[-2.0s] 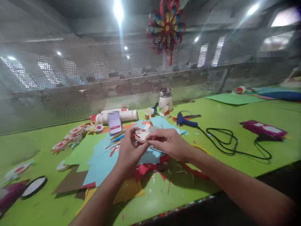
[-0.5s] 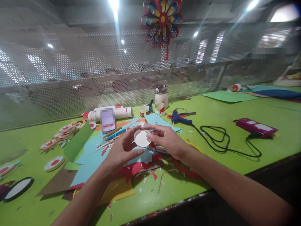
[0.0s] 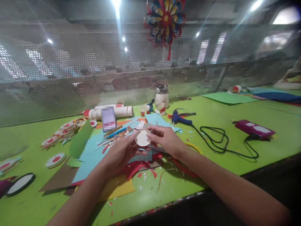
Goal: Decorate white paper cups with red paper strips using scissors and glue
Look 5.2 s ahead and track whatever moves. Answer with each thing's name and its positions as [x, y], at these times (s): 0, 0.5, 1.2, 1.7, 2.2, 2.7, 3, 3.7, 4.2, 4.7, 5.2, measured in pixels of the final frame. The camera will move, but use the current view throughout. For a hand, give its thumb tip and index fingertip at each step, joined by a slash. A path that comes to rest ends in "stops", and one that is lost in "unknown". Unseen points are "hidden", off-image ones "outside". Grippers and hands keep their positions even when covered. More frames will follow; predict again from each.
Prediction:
round white paper cup base: [143, 138] [141, 137] [141, 138] [141, 138] [126, 129] [111, 125] [116, 128] [121, 131] [129, 133] [127, 133] [132, 135]
bottomless red and white paper cup: [145, 137] [144, 135] [144, 134] [146, 131] [148, 135] [148, 134] stops
left hand: [137, 134]/[147, 131] [136, 135]/[143, 131] [136, 136]/[142, 132] [135, 135]/[143, 133] [121, 129]/[126, 127] [108, 125]/[109, 124] [113, 128]/[114, 127] [119, 130]/[121, 129] [126, 133]/[127, 131] [124, 131]/[124, 136] [128, 133]/[130, 128]
right hand: [145, 136]/[142, 133] [148, 132]/[144, 133] [146, 133]/[145, 136] [146, 134]/[147, 140] [149, 131]/[147, 133] [149, 132]/[152, 138] [149, 134]/[150, 138] [148, 136]/[149, 139] [164, 113]/[166, 117] [175, 119]/[175, 116] [178, 121]/[179, 117]

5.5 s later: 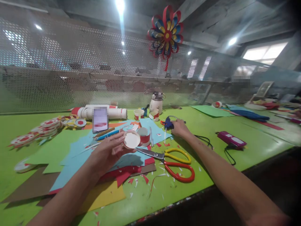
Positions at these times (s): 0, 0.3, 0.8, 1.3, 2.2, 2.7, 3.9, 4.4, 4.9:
round white paper cup base: [132, 140] [133, 143] [133, 144] [132, 145] [135, 147] [134, 151] [132, 140] [130, 137] [132, 140]
blue hot glue gun: [169, 124] [168, 122] [168, 122] [168, 122] hidden hidden [177, 112] [162, 129] [156, 136]
small red paper strip: hidden hidden hidden hidden [136, 145] [136, 150] [133, 140] stops
left hand: [127, 137]/[132, 133] [128, 138]/[133, 135] [131, 139]/[136, 139] [130, 138]/[136, 138] [131, 142]/[139, 142] [133, 146]/[139, 142] [139, 148]/[138, 135] [136, 143]/[129, 132] [139, 145]/[128, 136]
right hand: [171, 127]/[172, 123] [163, 131]/[164, 131] [158, 138]/[158, 134] [157, 136]/[160, 134] [143, 132]/[141, 135] unknown

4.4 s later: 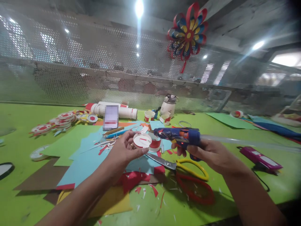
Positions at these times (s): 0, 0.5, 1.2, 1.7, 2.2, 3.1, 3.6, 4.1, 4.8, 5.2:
round white paper cup base: [142, 141] [144, 144] [144, 143] [144, 144] [144, 143] [145, 142] [148, 144] [146, 146] stops
blue hot glue gun: [180, 136] [171, 143] [171, 142] [172, 141] [170, 142] [179, 129] [181, 138] hidden hidden hidden
small red paper strip: [143, 140] [145, 142] [145, 142] [144, 142] [144, 142] [146, 142] [148, 142] [147, 145] [148, 146] [148, 147]
left hand: [149, 148]/[141, 135] [151, 151]/[140, 139] [152, 149]/[140, 139] [152, 150]/[140, 140] [152, 149]/[140, 139] [154, 149]/[144, 138] [155, 154]/[145, 138] [155, 158]/[146, 141] [156, 157]/[145, 142] [158, 158]/[146, 143]
right hand: [185, 146]/[176, 150] [177, 151]/[174, 158] [176, 150]/[169, 151] [177, 150]/[175, 157] [177, 151]/[176, 158] [181, 134]/[181, 131] [181, 132]/[178, 131] [154, 149]/[157, 153] [155, 148]/[154, 151] [155, 148]/[156, 148]

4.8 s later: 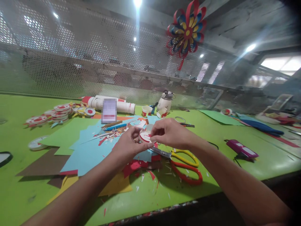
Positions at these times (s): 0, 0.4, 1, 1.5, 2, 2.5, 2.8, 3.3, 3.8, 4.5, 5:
left hand: [154, 145]/[144, 132] [157, 145]/[146, 134] [156, 146]/[146, 134] [157, 144]/[147, 135] [156, 145]/[149, 135] [158, 146]/[148, 134] [157, 146]/[147, 135] [158, 147]/[148, 136] stops
right hand: [154, 138]/[152, 140] [153, 137]/[154, 138] [150, 138]/[148, 135] [150, 137]/[153, 138] [153, 134]/[154, 136] [155, 131]/[155, 134] [155, 134]/[153, 135] [156, 134]/[153, 137] [157, 135]/[153, 137] [155, 135]/[152, 135] [154, 136]/[149, 132]

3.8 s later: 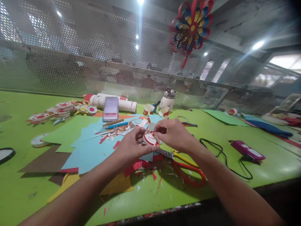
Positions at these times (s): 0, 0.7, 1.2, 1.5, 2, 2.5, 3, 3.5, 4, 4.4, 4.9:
round white paper cup base: [151, 139] [151, 140] [151, 139] [151, 140] [151, 138] [151, 139] [149, 135] [146, 130] stops
blue hot glue gun: hidden [192, 136] [192, 136] [192, 136] [192, 136] [192, 136] [192, 136] [184, 132] [179, 129] [177, 128] [192, 113]
small red paper strip: [151, 139] [151, 139] [152, 138] [152, 139] [152, 137] [152, 138] [150, 134] stops
left hand: [160, 147]/[150, 135] [159, 147]/[151, 135] [161, 147]/[151, 136] [161, 149]/[151, 136] [162, 146]/[151, 135] [161, 148]/[152, 135] [157, 141]/[155, 129] [147, 134]/[148, 122] [145, 133]/[148, 128] [145, 133]/[149, 125] [144, 130]/[148, 126]
right hand: [160, 134]/[155, 136] [157, 134]/[154, 134] [156, 136]/[151, 131] [156, 136]/[150, 130] [158, 137]/[151, 130] [158, 136]/[151, 129] [159, 130]/[154, 127] [166, 125]/[164, 129] [178, 126]/[178, 124] [177, 131]/[178, 129] [189, 118]/[188, 121]

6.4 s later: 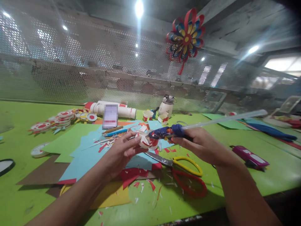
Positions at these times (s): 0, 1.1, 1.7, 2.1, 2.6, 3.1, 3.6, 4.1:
blue hot glue gun: [168, 132] [168, 132] [170, 130] [172, 130] [168, 132] [169, 132] [181, 120] [177, 130]
right hand: [172, 139]/[172, 143] [172, 138]/[175, 144] [173, 137]/[173, 141] [176, 136]/[175, 141] [172, 138]/[173, 144] [172, 139]/[175, 145] [181, 126]/[183, 129] [179, 135]/[179, 133]

